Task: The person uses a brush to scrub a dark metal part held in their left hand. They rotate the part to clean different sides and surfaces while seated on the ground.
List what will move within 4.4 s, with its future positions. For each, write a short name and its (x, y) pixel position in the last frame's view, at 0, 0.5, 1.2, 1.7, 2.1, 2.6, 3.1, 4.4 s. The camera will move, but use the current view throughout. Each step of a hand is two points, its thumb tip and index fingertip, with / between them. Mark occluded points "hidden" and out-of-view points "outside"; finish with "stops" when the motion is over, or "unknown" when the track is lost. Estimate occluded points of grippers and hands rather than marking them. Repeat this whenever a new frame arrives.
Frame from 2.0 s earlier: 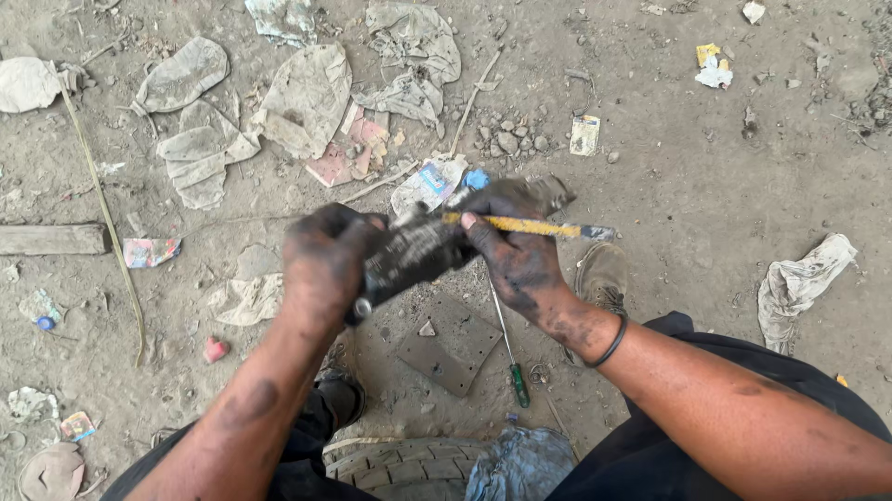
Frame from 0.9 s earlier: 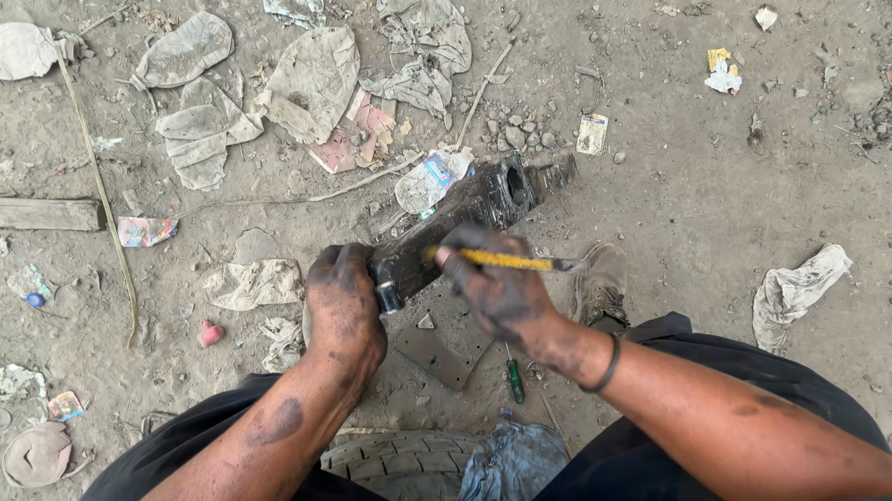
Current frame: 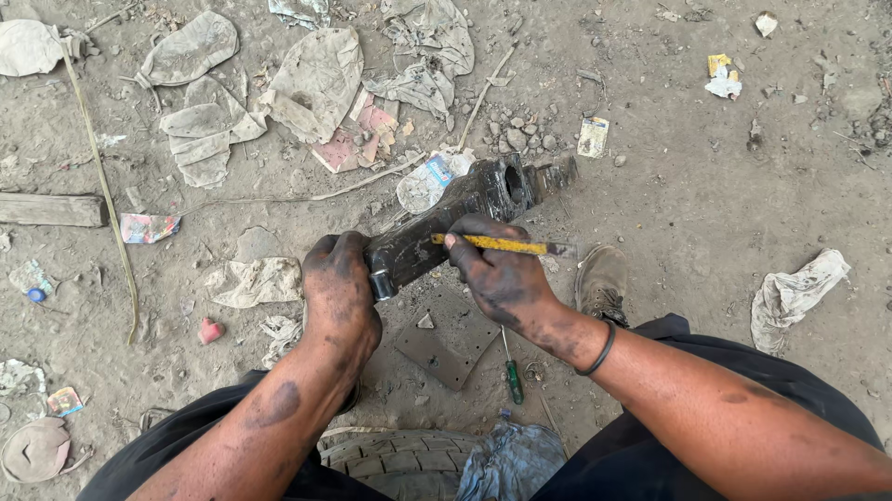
flat yellow blade-like scrubbing tool: (503, 245) (505, 237) (511, 226) (507, 229) (509, 236) (491, 248) (515, 248) (514, 253)
left hand: (356, 241)/(371, 243) (362, 230)/(375, 236) (366, 229)/(376, 229) (362, 232)/(371, 236) (363, 231)/(379, 234) (376, 231)/(384, 234) (376, 227)/(388, 229) (369, 222)/(382, 222)
right hand: (447, 238)/(452, 257) (447, 237)/(447, 257) (455, 236)/(451, 227) (451, 231)/(440, 238) (449, 221)/(448, 240) (433, 236)/(427, 239) (454, 239)/(446, 249) (447, 234)/(438, 250)

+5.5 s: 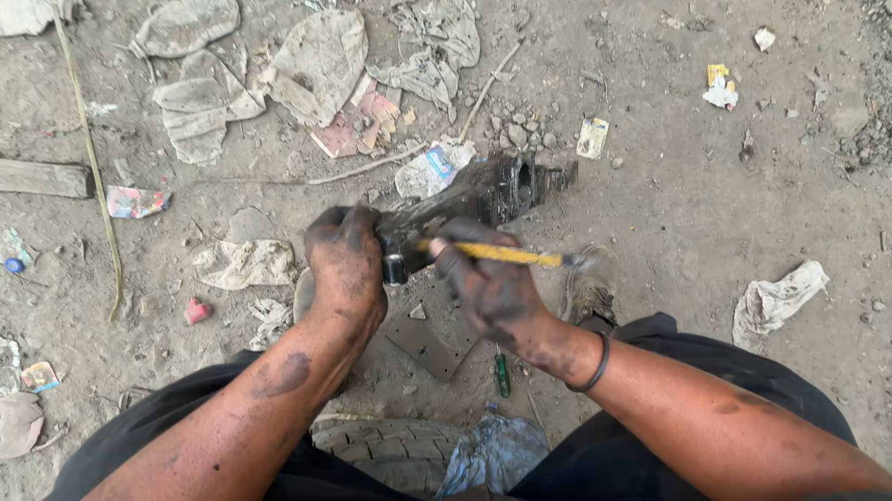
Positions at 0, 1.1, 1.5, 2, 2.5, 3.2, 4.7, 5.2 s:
flat yellow blade-like scrubbing tool: (505, 253) (492, 239) (495, 241) (511, 248) (510, 250) (509, 252) (519, 238) (532, 236)
left hand: (367, 213)/(380, 211) (362, 207)/(374, 209) (361, 208)/(373, 203) (362, 202)/(378, 200) (371, 192)/(382, 194) (359, 203)/(374, 198) (363, 202)/(380, 197) (372, 194)/(382, 196)
right hand: (438, 235)/(426, 246) (434, 242)/(435, 261) (433, 247)/(429, 248) (439, 249)/(442, 248) (437, 267)/(433, 265) (444, 228)/(441, 257) (461, 222)/(468, 242) (474, 215)/(479, 218)

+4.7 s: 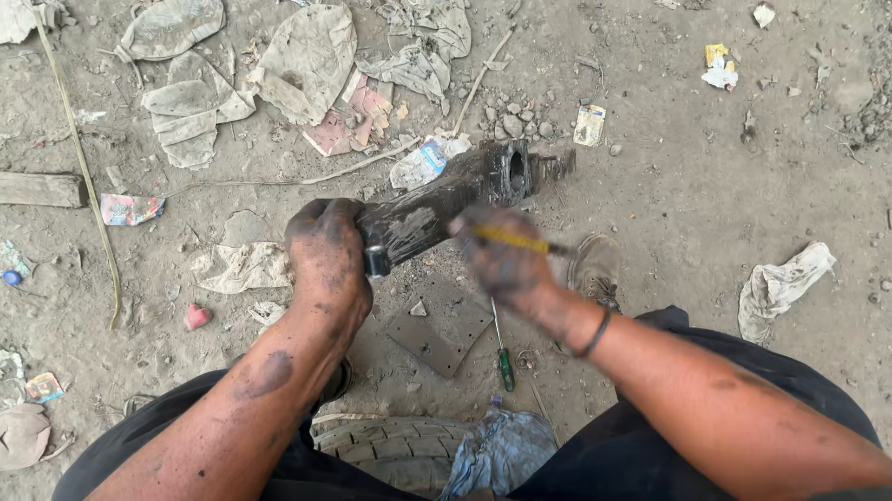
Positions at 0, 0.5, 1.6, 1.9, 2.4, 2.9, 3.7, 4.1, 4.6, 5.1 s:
dark greasy metal part: (449, 195) (453, 203) (445, 200) (446, 202) (441, 201) (438, 201) (443, 199) (443, 202) (439, 213) (441, 218)
flat yellow blade-like scrubbing tool: (510, 239) (521, 237) (527, 249) (528, 252) (512, 204) (538, 219) (535, 216) (534, 215) (541, 229) (532, 178)
left hand: (352, 210)/(368, 204) (360, 202)/(370, 203) (361, 200)/(371, 191) (362, 197)/(372, 191) (356, 196)/(368, 193) (356, 197)/(370, 190) (356, 190)/(370, 189) (361, 192)/(374, 192) (367, 192)/(378, 196) (373, 196)/(385, 197)
right hand: (450, 226)/(460, 245) (462, 218)/(468, 222) (463, 234)/(477, 245) (468, 228)/(474, 239) (456, 198)/(465, 201) (475, 212)/(476, 214) (461, 255)/(457, 250) (470, 202)/(473, 209) (477, 204)/(481, 207) (468, 206)/(471, 223)

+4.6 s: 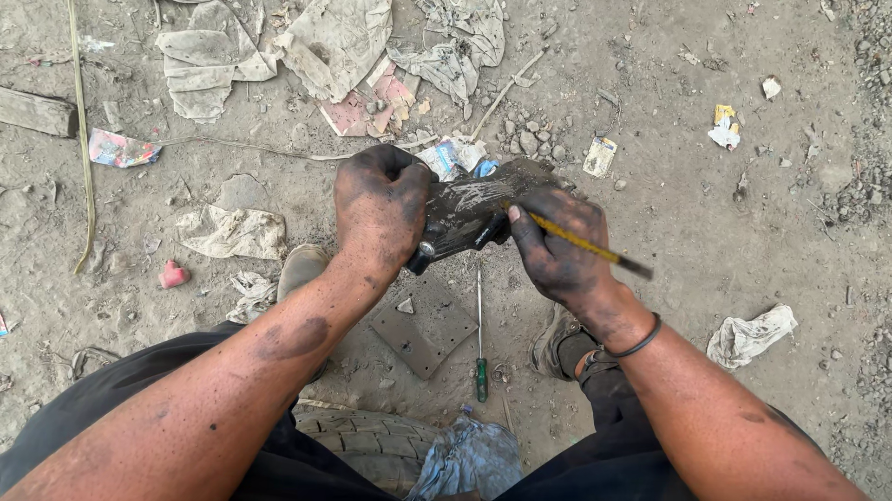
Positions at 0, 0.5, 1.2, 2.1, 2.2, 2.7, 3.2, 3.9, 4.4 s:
flat yellow blade-like scrubbing tool: (576, 241) (568, 192) (566, 196) (563, 236) (571, 223) (559, 212) (597, 208) (576, 199) (573, 192)
right hand: (518, 205)/(519, 209) (502, 207)/(498, 224) (495, 212)/(493, 234) (502, 219)/(490, 233) (502, 215)/(491, 229) (512, 208)/(512, 218) (522, 213)/(527, 235) (514, 202)/(516, 195) (518, 202)/(513, 215)

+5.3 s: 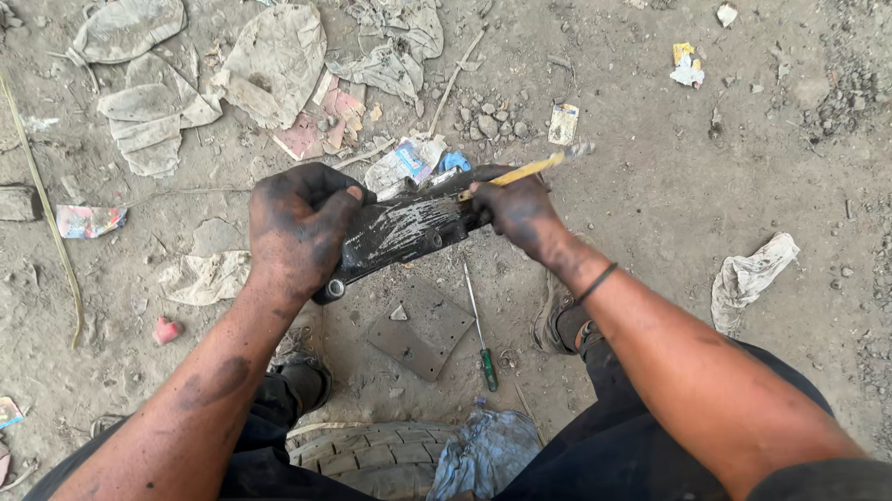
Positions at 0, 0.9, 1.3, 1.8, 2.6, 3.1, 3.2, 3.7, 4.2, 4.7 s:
flat yellow blade-like scrubbing tool: (524, 173) (487, 193) (466, 215) (475, 199) (470, 242) (476, 256) (501, 193) (477, 256) (472, 247) (494, 242)
left hand: (353, 193)/(357, 194) (358, 198)/(360, 201) (366, 188)/(364, 205) (338, 160)/(364, 205) (349, 155)/(368, 199) (352, 156)/(368, 198) (352, 157)/(363, 198) (348, 162)/(367, 203) (355, 161)/(365, 201) (356, 160)/(372, 204)
right hand: (462, 197)/(449, 205) (440, 205)/(437, 219) (417, 229)/(414, 244) (407, 223)/(405, 231) (404, 240)/(418, 261) (404, 228)/(409, 237) (427, 210)/(429, 221) (418, 236)/(417, 229) (408, 243)/(415, 262) (420, 247)/(422, 273)

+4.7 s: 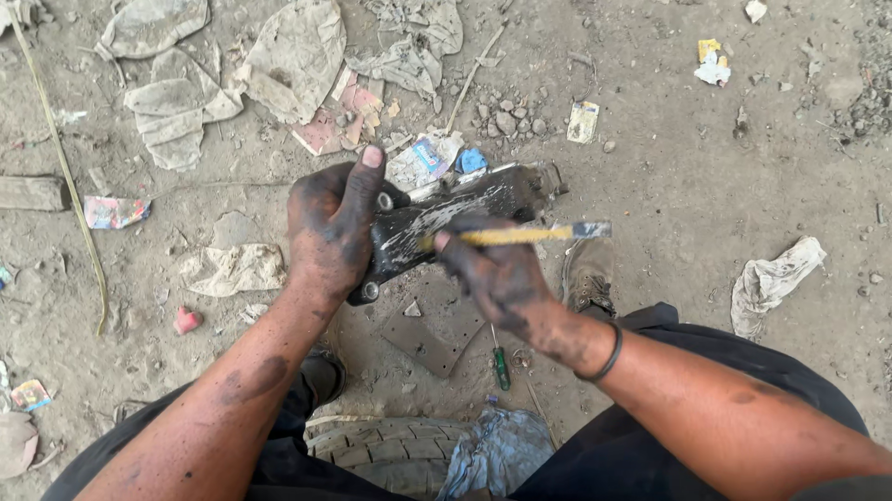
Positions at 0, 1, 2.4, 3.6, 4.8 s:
dark greasy metal part: (449, 217) (447, 211) (430, 185) (414, 194) (414, 188)
flat yellow blade-like scrubbing tool: (516, 235) (503, 218) (518, 192) (533, 189) (518, 162)
left hand: (375, 151)/(391, 196) (354, 151)/(394, 192) (312, 177)/(327, 172) (331, 178)/(342, 178) (331, 177)/(344, 176)
right hand: (439, 240)/(441, 266) (426, 217)/(422, 231) (469, 195)/(480, 198) (471, 186)/(478, 193) (474, 173)/(479, 170)

